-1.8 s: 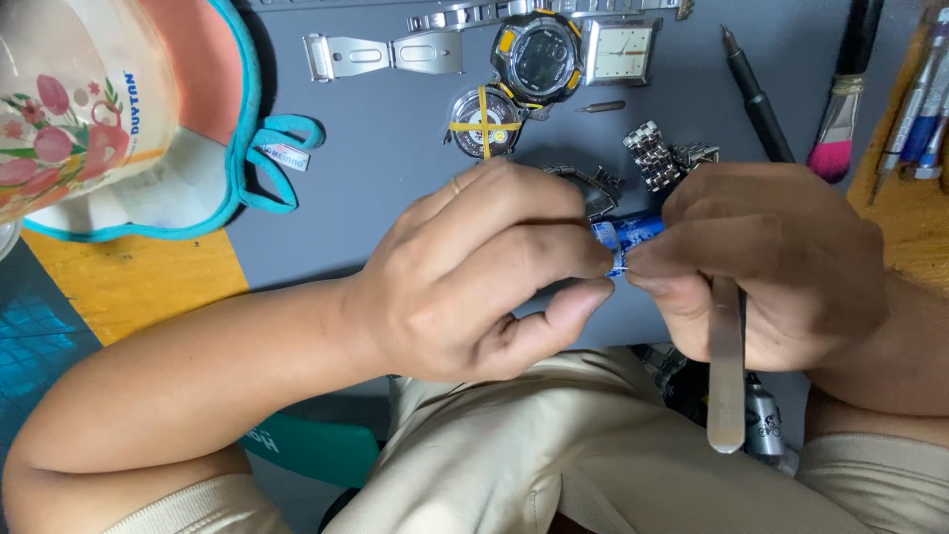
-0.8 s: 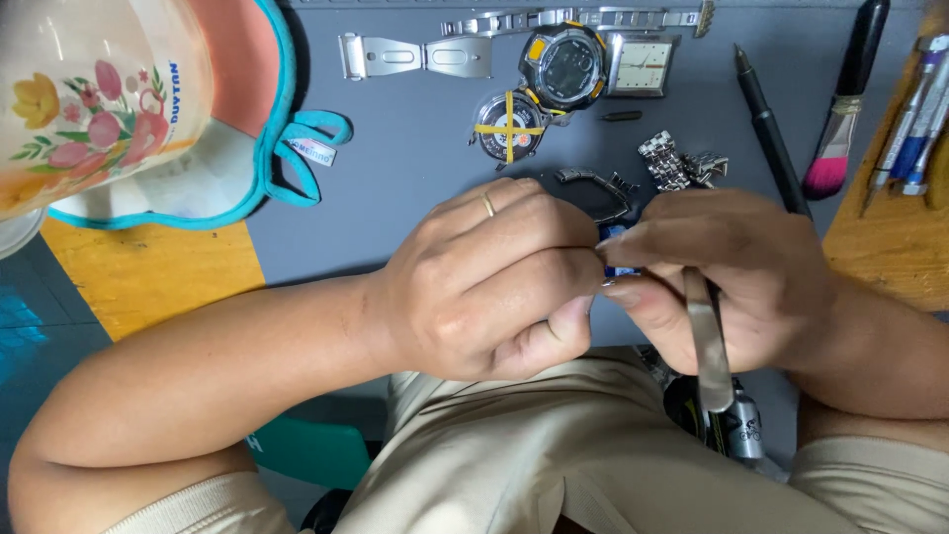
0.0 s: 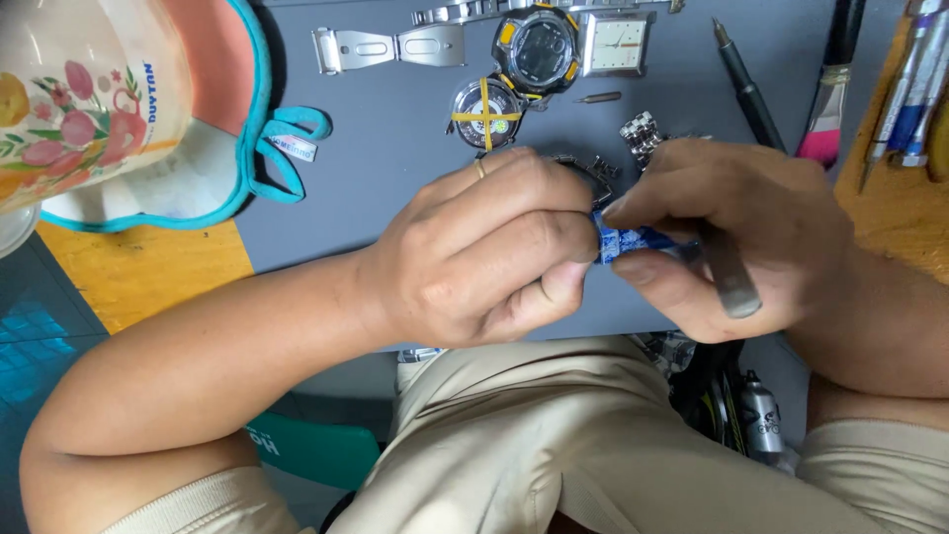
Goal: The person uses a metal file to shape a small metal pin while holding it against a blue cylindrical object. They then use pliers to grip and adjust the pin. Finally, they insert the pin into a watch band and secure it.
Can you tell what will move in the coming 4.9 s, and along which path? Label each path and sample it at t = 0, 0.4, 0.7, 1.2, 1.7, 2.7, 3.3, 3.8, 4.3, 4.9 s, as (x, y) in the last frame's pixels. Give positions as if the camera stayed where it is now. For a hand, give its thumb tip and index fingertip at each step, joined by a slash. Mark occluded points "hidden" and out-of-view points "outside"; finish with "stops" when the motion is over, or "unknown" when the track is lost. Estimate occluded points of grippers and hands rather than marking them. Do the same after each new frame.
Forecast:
metal tweezers: (721, 255) (712, 277) (717, 283) (708, 293) (747, 258) (918, 72) (892, 100) stops
yellow-handled pliers: hidden hidden hidden hidden hidden outside outside outside outside (877, 51)
small metal pin: hidden (612, 242) (614, 242) (607, 246) (621, 244) (652, 240) (618, 220) (654, 203) (683, 195) (687, 159)
left hand: (583, 249)/(587, 243) (595, 246)/(598, 235) (598, 246)/(591, 230) (595, 234)/(582, 233) (588, 242)/(586, 237) (652, 241)/(627, 241) (611, 218)/(599, 223) (637, 206)/(617, 205) (660, 203)/(635, 213) (680, 175)/(671, 162)
right hand: (617, 252)/(625, 214) (625, 241)/(624, 227) (626, 242)/(621, 249) (620, 243)/(619, 235) (651, 263)/(644, 208) outside outside outside outside (708, 167)/(776, 144)

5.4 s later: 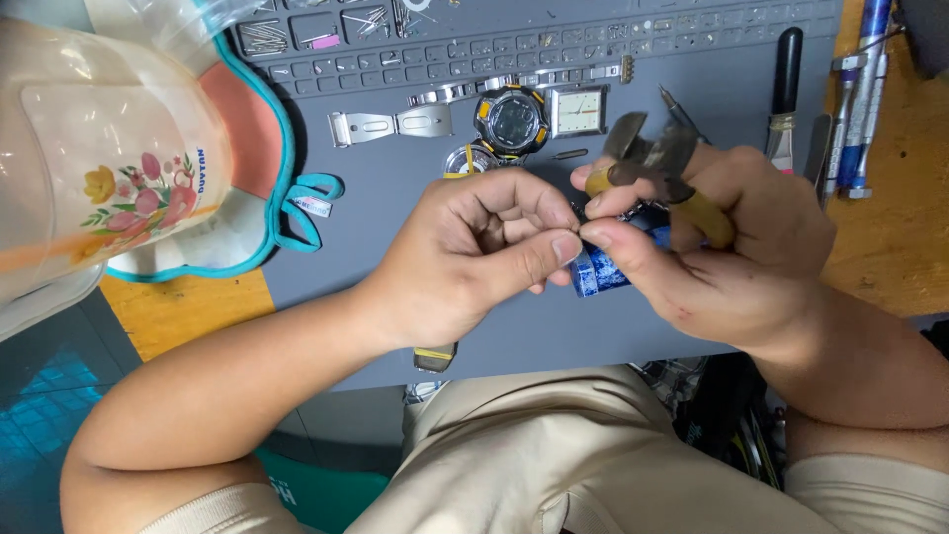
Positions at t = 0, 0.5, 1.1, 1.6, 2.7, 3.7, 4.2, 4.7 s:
yellow-handled pliers: (655, 178) (658, 175) (630, 177) (649, 142) (667, 188) (662, 220) (652, 238) (640, 221)
small metal pin: (580, 233) (582, 229) (567, 218) (546, 204) (550, 249) (557, 256) (556, 251) (561, 247)
left hand: (571, 247)/(568, 242) (566, 242)/(565, 229) (552, 220)/(545, 228) (529, 205)/(527, 219) (520, 267)/(539, 251) (541, 269)/(547, 248) (539, 249)/(542, 255) (538, 246)/(545, 251)
right hand: (591, 215)/(647, 254) (592, 234)/(671, 238) (586, 216)/(628, 219) (660, 204)/(675, 218) (610, 289)/(680, 243) (591, 259)/(626, 276) (587, 259)/(674, 289) (587, 260)/(656, 260)

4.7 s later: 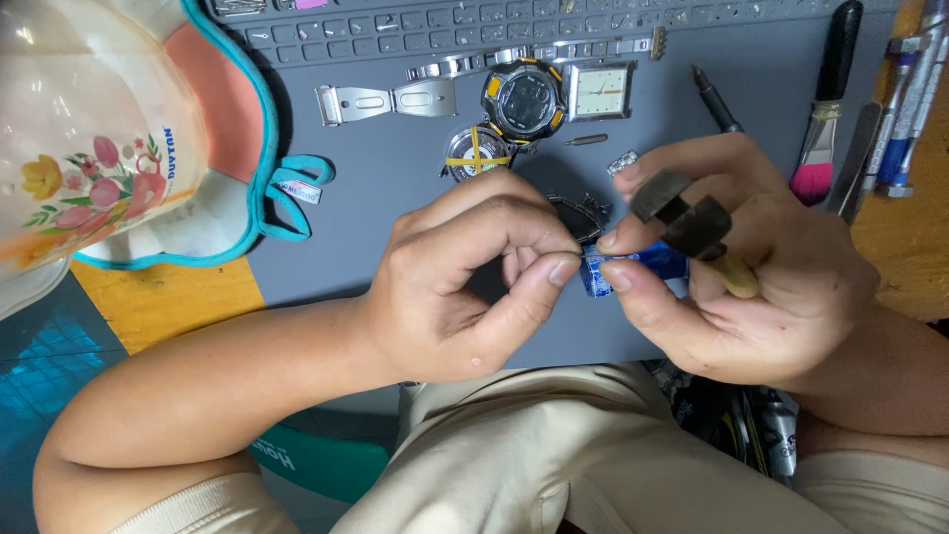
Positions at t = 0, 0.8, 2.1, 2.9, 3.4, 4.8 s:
yellow-handled pliers: (687, 225) (672, 216) (657, 235) (663, 238) (663, 240) (529, 257)
small metal pin: (592, 257) (561, 248) (540, 245) (547, 243) (567, 241) hidden
left hand: (564, 256)/(571, 259) (522, 245)/(531, 247) (518, 235)/(499, 256) (514, 241)/(502, 256) (519, 236)/(499, 260) (508, 288)/(573, 235)
right hand: (615, 264)/(700, 271) (725, 287)/(758, 288) (658, 277)/(741, 278) (674, 278)/(728, 252) (719, 275)/(796, 200) (565, 318)/(575, 256)

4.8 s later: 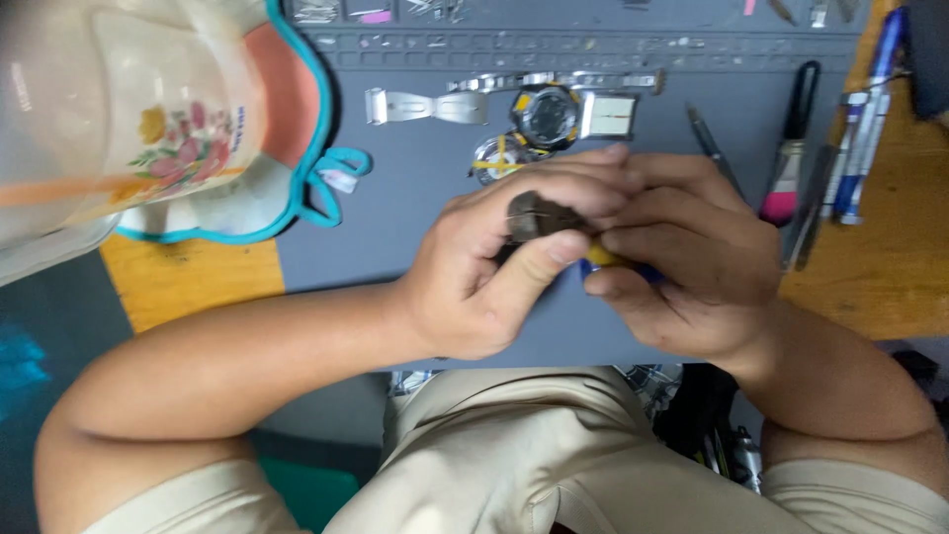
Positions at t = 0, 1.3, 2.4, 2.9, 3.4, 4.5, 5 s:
metal tweezers: (810, 205) (810, 205) (759, 109) (719, 114) (717, 130) (701, 153) (701, 154)
yellow-handled pliers: (575, 230) (590, 272) (597, 240) (579, 227) (586, 230) stops
small metal pin: hidden hidden hidden (608, 189) (613, 202) (605, 221) (603, 221)
left hand: (572, 238)/(614, 209) (612, 279)/(602, 297) (619, 244)/(615, 264) (595, 229)/(599, 260) (596, 240)/(599, 268) (591, 255)/(596, 269) (590, 254)/(594, 269)
right hand: (600, 283)/(603, 240) (934, 151)/(932, 120) (802, 95)/(742, 92) (706, 149)/(655, 116) (666, 176)/(651, 151) (630, 200)/(631, 170) (630, 193)/(622, 181)

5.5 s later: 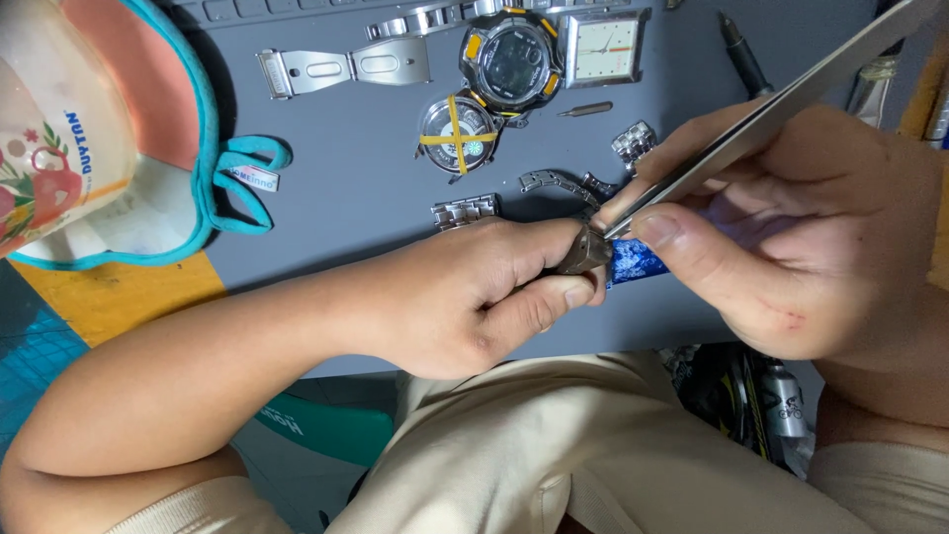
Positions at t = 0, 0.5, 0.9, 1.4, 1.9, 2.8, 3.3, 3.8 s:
metal tweezers: (768, 116) (772, 117) (776, 137) (780, 153) (789, 184) (780, 114) (776, 122) (774, 128)
left hand: (581, 295)/(589, 299) (581, 291)/(589, 297) (578, 290)/(592, 298) (574, 289)/(587, 296) (580, 289)/(585, 294) (586, 284)/(594, 291) (593, 284)/(575, 287) (591, 281)/(568, 283)
right hand: (644, 194)/(629, 180) (642, 196)/(613, 200) (632, 200)/(608, 203) (631, 202)/(612, 207) (643, 220)/(651, 214) (649, 174)/(652, 155) (643, 185)/(636, 184) (641, 190)/(630, 192)

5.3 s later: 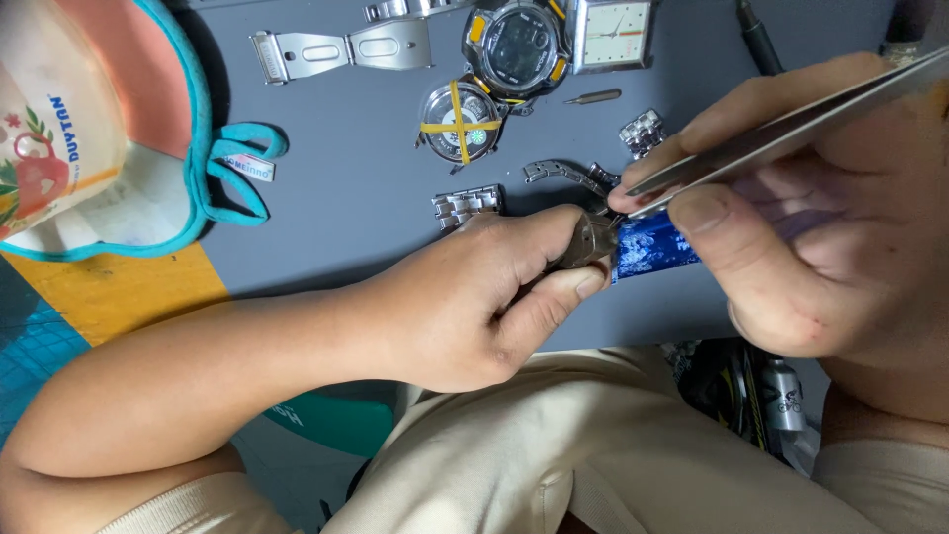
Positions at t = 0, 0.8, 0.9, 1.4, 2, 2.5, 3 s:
metal tweezers: (798, 128) (783, 141) (782, 139) (774, 143) (771, 141) (781, 160) (777, 140)
right hand: (666, 184)/(642, 184) (641, 203)/(627, 205) (642, 199)/(625, 203) (633, 201)/(616, 207) (633, 195)/(617, 203) (638, 209)/(627, 207) (637, 196)/(627, 215)

